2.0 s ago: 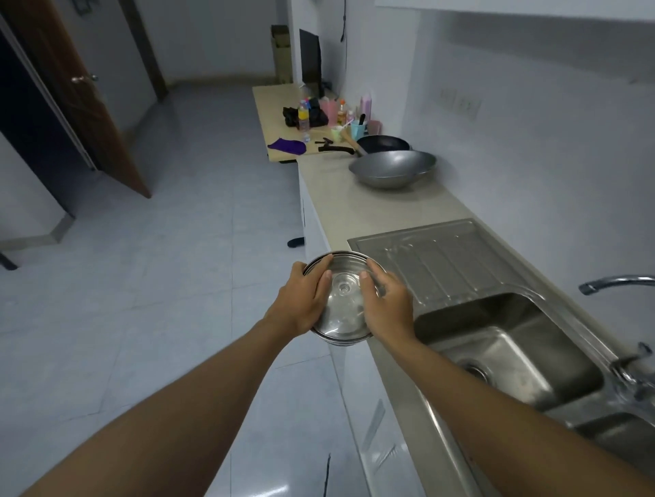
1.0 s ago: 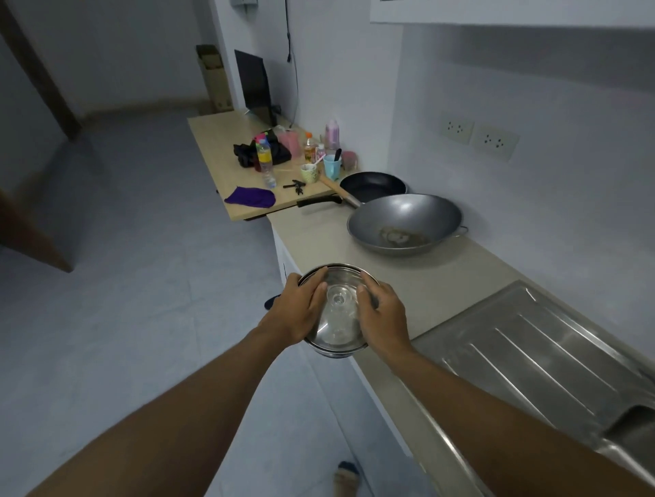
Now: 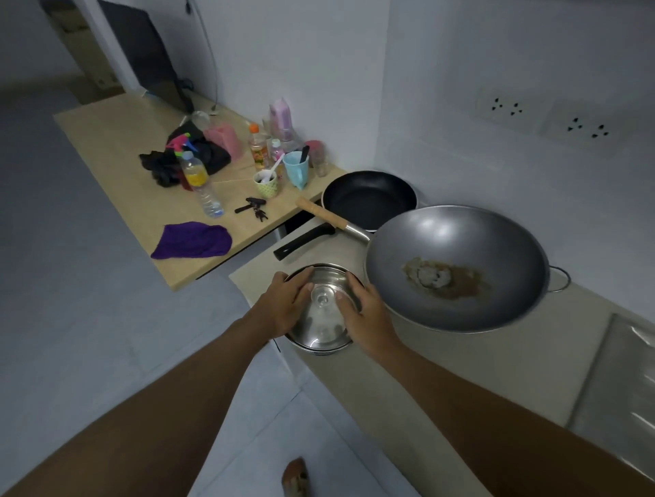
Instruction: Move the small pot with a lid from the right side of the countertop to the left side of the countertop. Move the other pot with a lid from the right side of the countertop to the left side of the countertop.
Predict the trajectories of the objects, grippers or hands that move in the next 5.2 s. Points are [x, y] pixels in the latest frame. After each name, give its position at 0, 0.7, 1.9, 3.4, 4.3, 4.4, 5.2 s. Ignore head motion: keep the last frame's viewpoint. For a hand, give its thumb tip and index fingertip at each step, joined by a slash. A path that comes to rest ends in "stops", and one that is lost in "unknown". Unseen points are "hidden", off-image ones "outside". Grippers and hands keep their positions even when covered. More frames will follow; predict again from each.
small steel pot: [322, 307] [300, 278] [322, 233] [327, 211] hidden hidden hidden
left hand: [309, 281]/[312, 266] [302, 272]/[309, 259] [321, 247]/[337, 220] [481, 275]/[502, 255] unknown
right hand: [339, 293]/[345, 271] [328, 281]/[338, 267] [346, 257]/[358, 228] [487, 294]/[532, 295] unknown

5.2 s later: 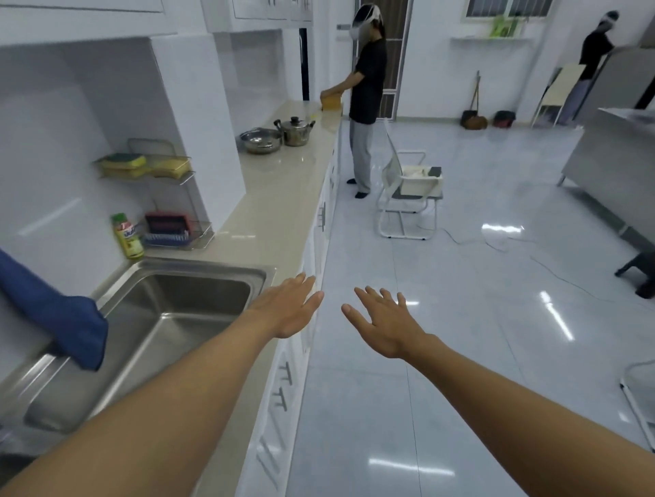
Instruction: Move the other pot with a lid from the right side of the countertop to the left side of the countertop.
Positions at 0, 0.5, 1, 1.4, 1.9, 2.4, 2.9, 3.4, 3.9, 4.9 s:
lidded steel pot with black handles: [296, 131] [296, 131] [296, 131] [296, 131] [296, 131] [296, 131] [296, 131] [296, 130] [304, 135] [304, 144]
left hand: [320, 293]/[312, 273] [336, 214]/[328, 207] [328, 172]/[323, 169] [331, 149]/[325, 148] [324, 133]/[318, 133] [310, 123]/[305, 124] [297, 116]/[291, 120] [296, 121]/[293, 123] [290, 125]/[286, 122] [289, 134]/[290, 137]
right hand: [346, 307]/[357, 288] [356, 218]/[359, 216] [345, 173]/[351, 176] [345, 149]/[348, 154] [338, 134]/[338, 138] [322, 123]/[324, 128] [312, 119]/[313, 121] [310, 123]/[314, 124] [320, 121]/[320, 119] [316, 125]/[313, 125]

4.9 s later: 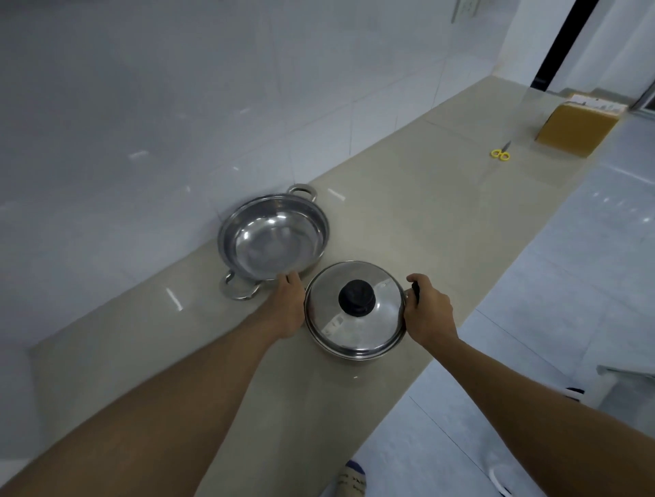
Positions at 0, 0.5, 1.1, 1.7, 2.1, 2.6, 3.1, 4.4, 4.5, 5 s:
lidded steel pot with black handles: [356, 308] [217, 423] outside hidden hidden hidden hidden hidden hidden hidden
left hand: [294, 303]/[299, 305] [105, 485]/[99, 463] outside unknown
right hand: [413, 292]/[410, 278] [272, 395]/[266, 367] outside unknown

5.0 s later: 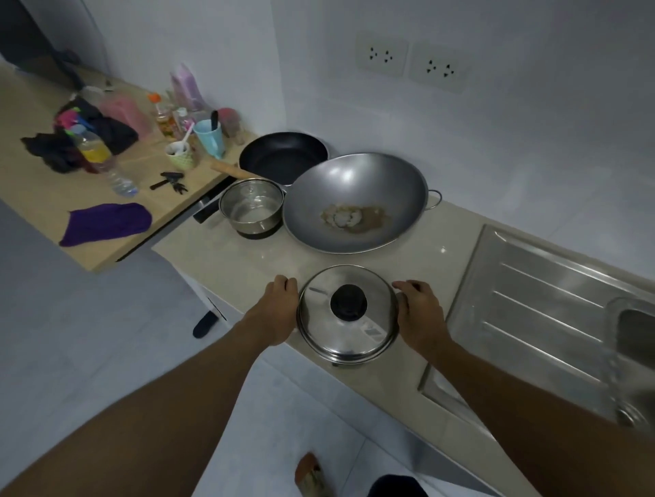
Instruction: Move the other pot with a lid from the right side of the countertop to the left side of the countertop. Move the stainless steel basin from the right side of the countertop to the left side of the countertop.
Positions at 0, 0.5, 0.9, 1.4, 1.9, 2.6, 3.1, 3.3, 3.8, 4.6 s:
lidded steel pot with black handles: [348, 314] [337, 308] [297, 292] [245, 254] [242, 242] [245, 232] [245, 232] [245, 232] hidden hidden
left hand: [282, 314]/[291, 291] [309, 294]/[304, 269] [272, 277]/[271, 255] [233, 237]/[239, 219] [232, 226]/[240, 210] [250, 203]/[261, 193] [428, 255]/[438, 230] [550, 341]/[541, 311] outside unknown
right hand: [401, 296]/[396, 287] [363, 291]/[370, 277] [327, 276]/[338, 269] [276, 245]/[297, 236] [271, 234]/[294, 229] [294, 228]/[320, 218] [467, 302]/[511, 301] [604, 399]/[651, 400] outside unknown

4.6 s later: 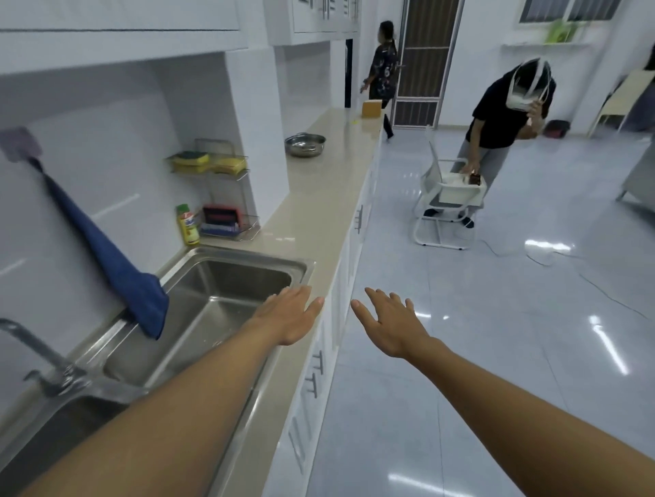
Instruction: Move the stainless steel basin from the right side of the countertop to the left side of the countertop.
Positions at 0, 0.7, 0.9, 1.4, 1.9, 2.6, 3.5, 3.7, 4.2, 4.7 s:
two-handled stainless steel basin: [305, 144] [305, 144] [305, 144] [305, 144] [305, 144] [305, 144] [305, 144] [308, 148] [316, 160] [315, 164]
left hand: [321, 299]/[311, 293] [371, 206]/[359, 205] [372, 183]/[362, 183] [378, 155]/[368, 157] [384, 139]/[374, 141] [352, 125]/[345, 131] [319, 142]/[317, 146] [319, 144]/[318, 148] [316, 149]/[314, 149] [312, 155]/[300, 148]
right hand: [357, 302]/[368, 288] [398, 206]/[402, 207] [397, 184]/[402, 186] [400, 155]/[402, 159] [401, 138]/[402, 142] [368, 123]/[368, 128] [330, 132]/[327, 135] [327, 134]/[325, 136] [328, 143]/[323, 136] [329, 146]/[321, 137]

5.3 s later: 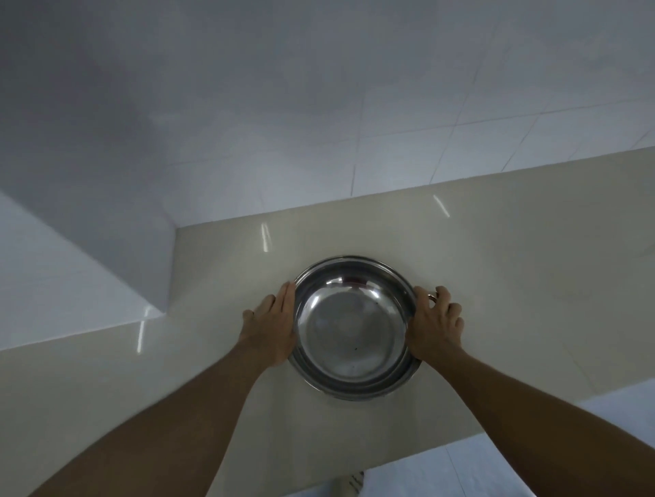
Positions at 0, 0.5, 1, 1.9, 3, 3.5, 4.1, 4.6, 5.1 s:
two-handled stainless steel basin: [352, 327] [206, 386] outside outside outside outside outside outside outside
left hand: [297, 325]/[288, 279] [77, 462]/[48, 397] outside unknown
right hand: [409, 326]/[417, 290] [258, 381]/[255, 332] outside outside outside outside outside outside outside

